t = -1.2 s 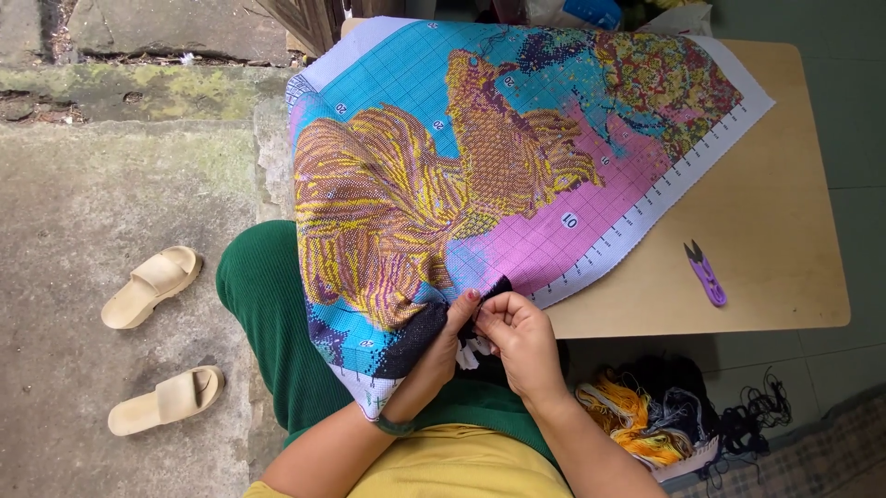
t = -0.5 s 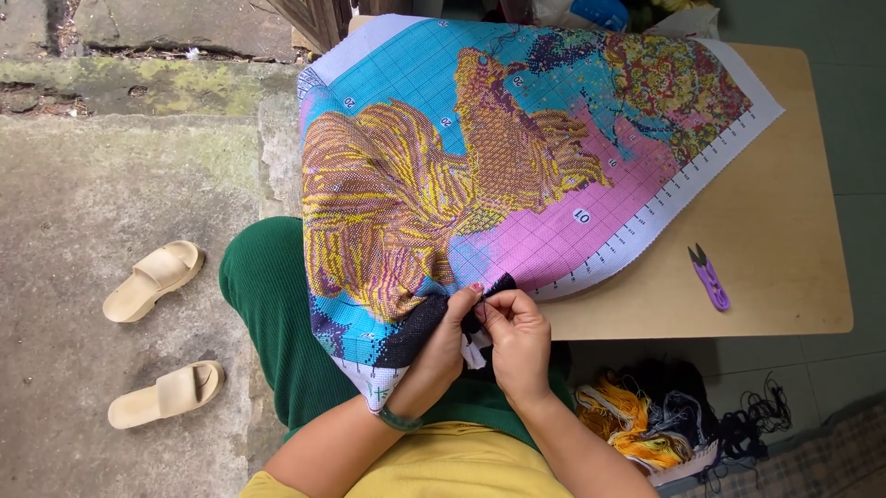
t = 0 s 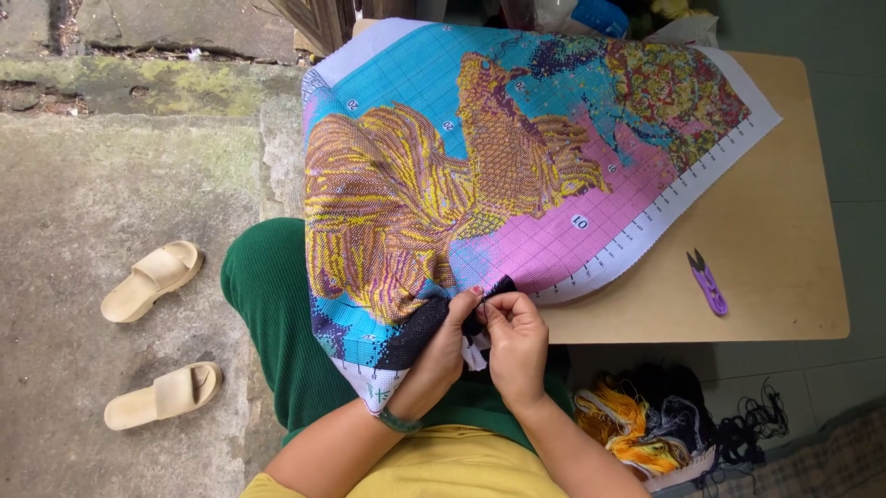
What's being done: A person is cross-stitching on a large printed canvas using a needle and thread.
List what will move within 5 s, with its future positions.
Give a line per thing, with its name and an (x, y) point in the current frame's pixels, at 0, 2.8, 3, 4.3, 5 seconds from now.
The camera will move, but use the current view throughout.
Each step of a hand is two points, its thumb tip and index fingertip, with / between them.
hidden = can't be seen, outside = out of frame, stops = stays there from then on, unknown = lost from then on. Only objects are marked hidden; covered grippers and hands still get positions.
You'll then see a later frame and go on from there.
needle with black thread: (483, 306) hidden (532, 325) (488, 309) (490, 307)
left hand: (479, 282)/(483, 295) (470, 307)/(469, 290) (476, 298)/(479, 284) stops

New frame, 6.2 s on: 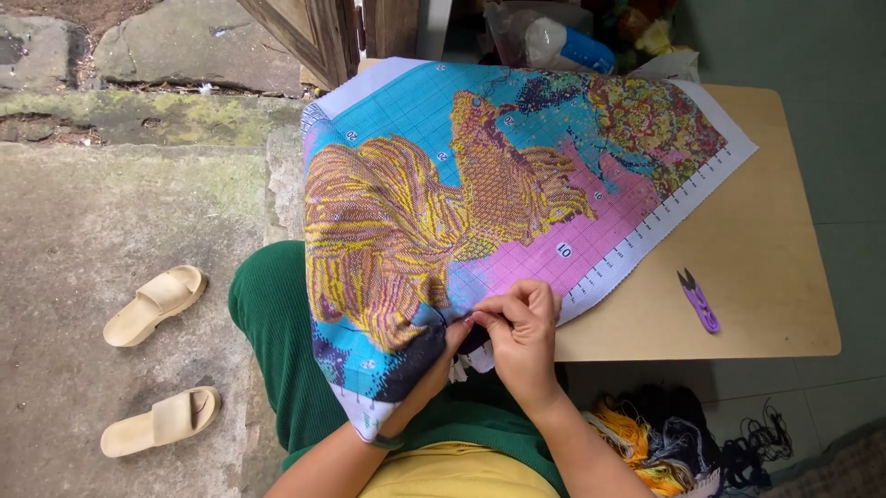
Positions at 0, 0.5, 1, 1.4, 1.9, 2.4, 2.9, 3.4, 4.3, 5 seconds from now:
needle with black thread: (469, 318) (485, 314) (501, 309) (514, 306) (490, 316) (484, 312) (482, 313) (476, 312) (476, 308) (513, 306)
left hand: (463, 329)/(470, 321) (468, 319)/(474, 300) (459, 325)/(468, 310) (464, 314)/(471, 306) (466, 316)/(471, 307) (467, 304)/(474, 302) (469, 289)/(480, 298) (471, 286)/(480, 299) (471, 299)/(474, 304) (483, 313)/(478, 283)

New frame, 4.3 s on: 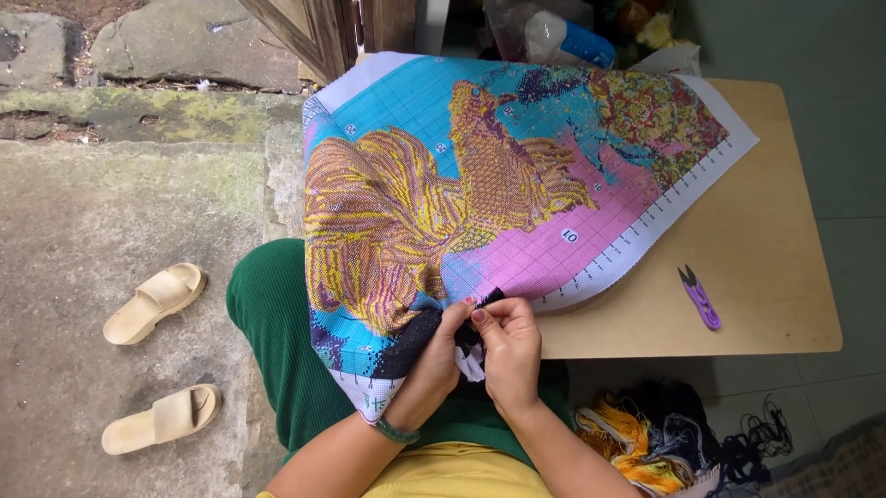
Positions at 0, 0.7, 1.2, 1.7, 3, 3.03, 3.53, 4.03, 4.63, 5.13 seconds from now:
needle with black thread: (475, 311) (512, 310) (528, 330) (539, 343) (482, 316) (482, 316) (480, 317) (479, 317) (468, 311) (524, 336)
left hand: (470, 302)/(474, 307) (481, 317)/(477, 287) (481, 310)/(465, 301) (475, 309)/(460, 302) (467, 301)/(466, 313) (467, 300)/(466, 313) (470, 299)/(468, 313) (466, 302)/(466, 314) (481, 309)/(475, 301) (486, 307)/(462, 294)
right hand: (477, 309)/(490, 308) (525, 299)/(523, 303) unknown

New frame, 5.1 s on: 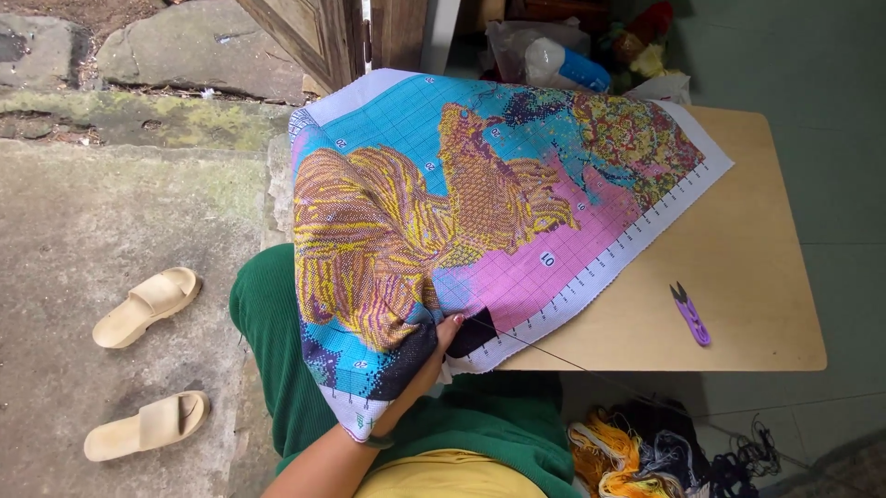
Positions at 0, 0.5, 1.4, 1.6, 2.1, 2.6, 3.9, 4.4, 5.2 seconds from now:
needle with black thread: (516, 343) (555, 362) (472, 342) (482, 324) (477, 323) (477, 322) hidden hidden (529, 324)
left hand: (480, 315)/(457, 302) (479, 313)/(469, 306) (462, 319)/(465, 310) (464, 319)/(468, 312) (467, 321)/(466, 312) (472, 313)/(466, 313) (476, 308)/(470, 302) (472, 307)/(466, 309) (446, 321)/(460, 308)

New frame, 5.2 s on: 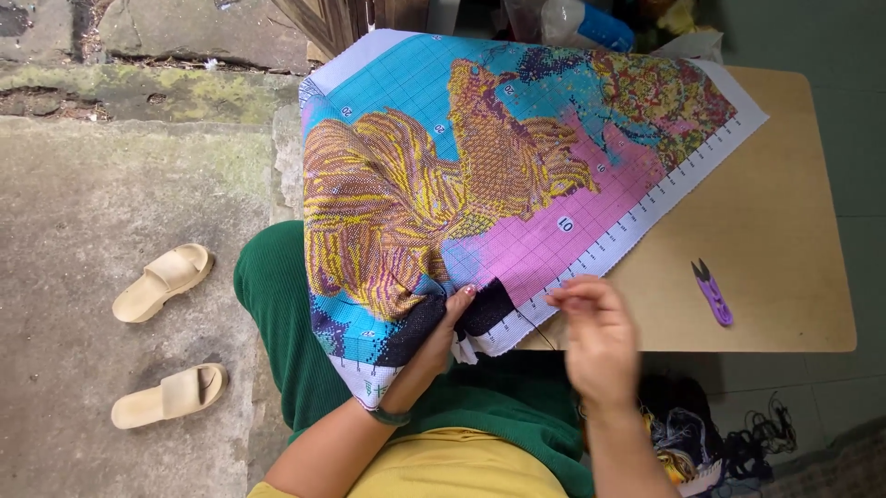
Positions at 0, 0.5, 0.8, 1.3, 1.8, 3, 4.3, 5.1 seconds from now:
needle with black thread: (544, 304) (500, 317) (506, 289) (484, 298) (484, 298) (471, 297) hidden (481, 323)
left hand: (457, 301)/(472, 288) (468, 295)/(473, 286) (485, 286)/(480, 287) (471, 290)/(474, 293) (470, 284)/(473, 292) (475, 284)/(477, 292) (487, 300)/(481, 289) (469, 301)/(475, 286)
right hand: (576, 299)/(572, 293) (509, 316)/(500, 316) (516, 288)/(511, 286) (489, 299)/(484, 296) (489, 299)/(484, 295) (479, 292)/(497, 281) unknown

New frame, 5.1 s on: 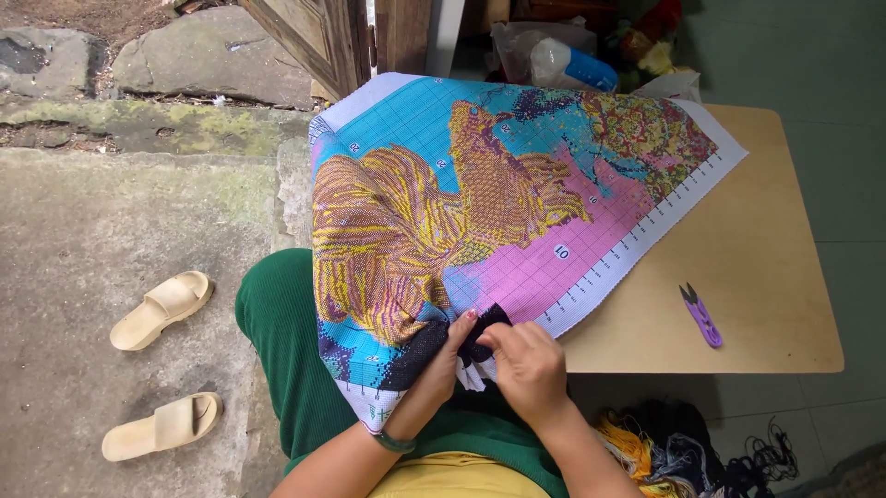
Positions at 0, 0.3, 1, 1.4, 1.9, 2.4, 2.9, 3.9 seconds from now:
needle with black thread: (482, 340) (464, 361) (503, 307) (486, 322) (484, 323) (482, 324) stops
left hand: (469, 321)/(474, 307) (474, 321)/(479, 310) (483, 301)/(481, 318) (474, 304)/(477, 326) (475, 303)/(477, 322) (479, 305)/(483, 326) (480, 305)/(484, 324) (474, 295)/(477, 309)
right hand: (484, 333)/(487, 337) (468, 361)/(473, 365) (507, 312)/(502, 299) (486, 326)/(484, 320) (484, 326)/(481, 319) (485, 327)/(482, 321) (485, 327)/(484, 322) (476, 319)/(477, 321)

